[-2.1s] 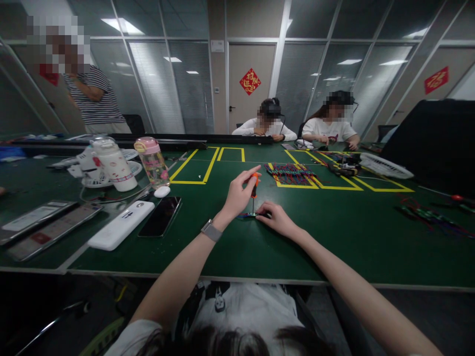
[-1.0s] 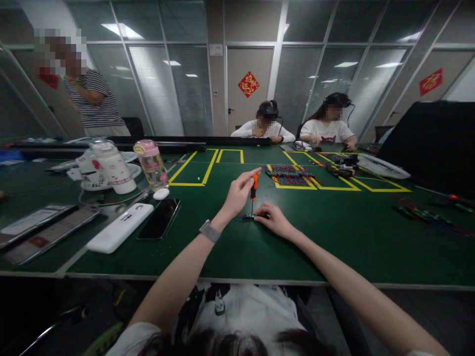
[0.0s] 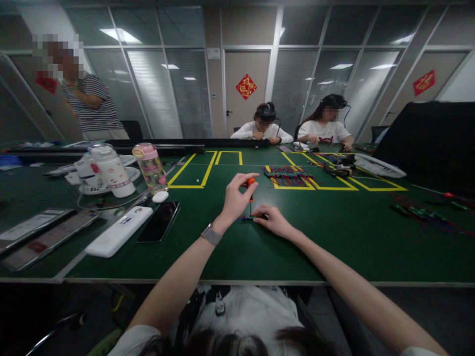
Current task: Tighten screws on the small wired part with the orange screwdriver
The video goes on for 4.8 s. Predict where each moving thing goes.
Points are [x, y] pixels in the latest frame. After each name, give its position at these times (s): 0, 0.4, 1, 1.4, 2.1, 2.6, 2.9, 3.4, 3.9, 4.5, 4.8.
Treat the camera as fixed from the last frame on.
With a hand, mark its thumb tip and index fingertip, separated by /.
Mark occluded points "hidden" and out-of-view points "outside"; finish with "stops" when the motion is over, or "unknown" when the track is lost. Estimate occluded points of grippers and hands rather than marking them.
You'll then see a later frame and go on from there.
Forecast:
left hand: [257, 184]/[260, 176] [258, 185]/[260, 177] [252, 180]/[259, 171] [254, 182]/[258, 172] [249, 178]/[254, 170] [251, 180]/[254, 173] [247, 177]/[251, 171] [252, 180]/[252, 172] [250, 179]/[255, 170] stops

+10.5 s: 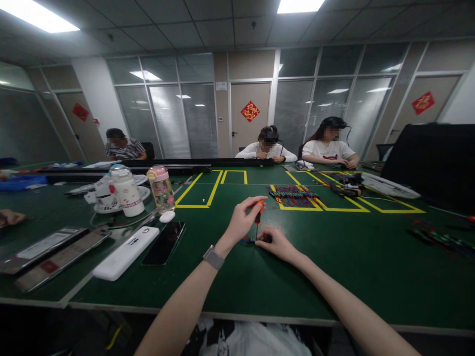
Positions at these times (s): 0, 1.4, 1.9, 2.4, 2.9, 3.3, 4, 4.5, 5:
left hand: [260, 204]/[267, 198] [258, 203]/[262, 197] [254, 201]/[259, 191] [256, 204]/[262, 194] [258, 204]/[261, 197] [257, 203]/[260, 195] stops

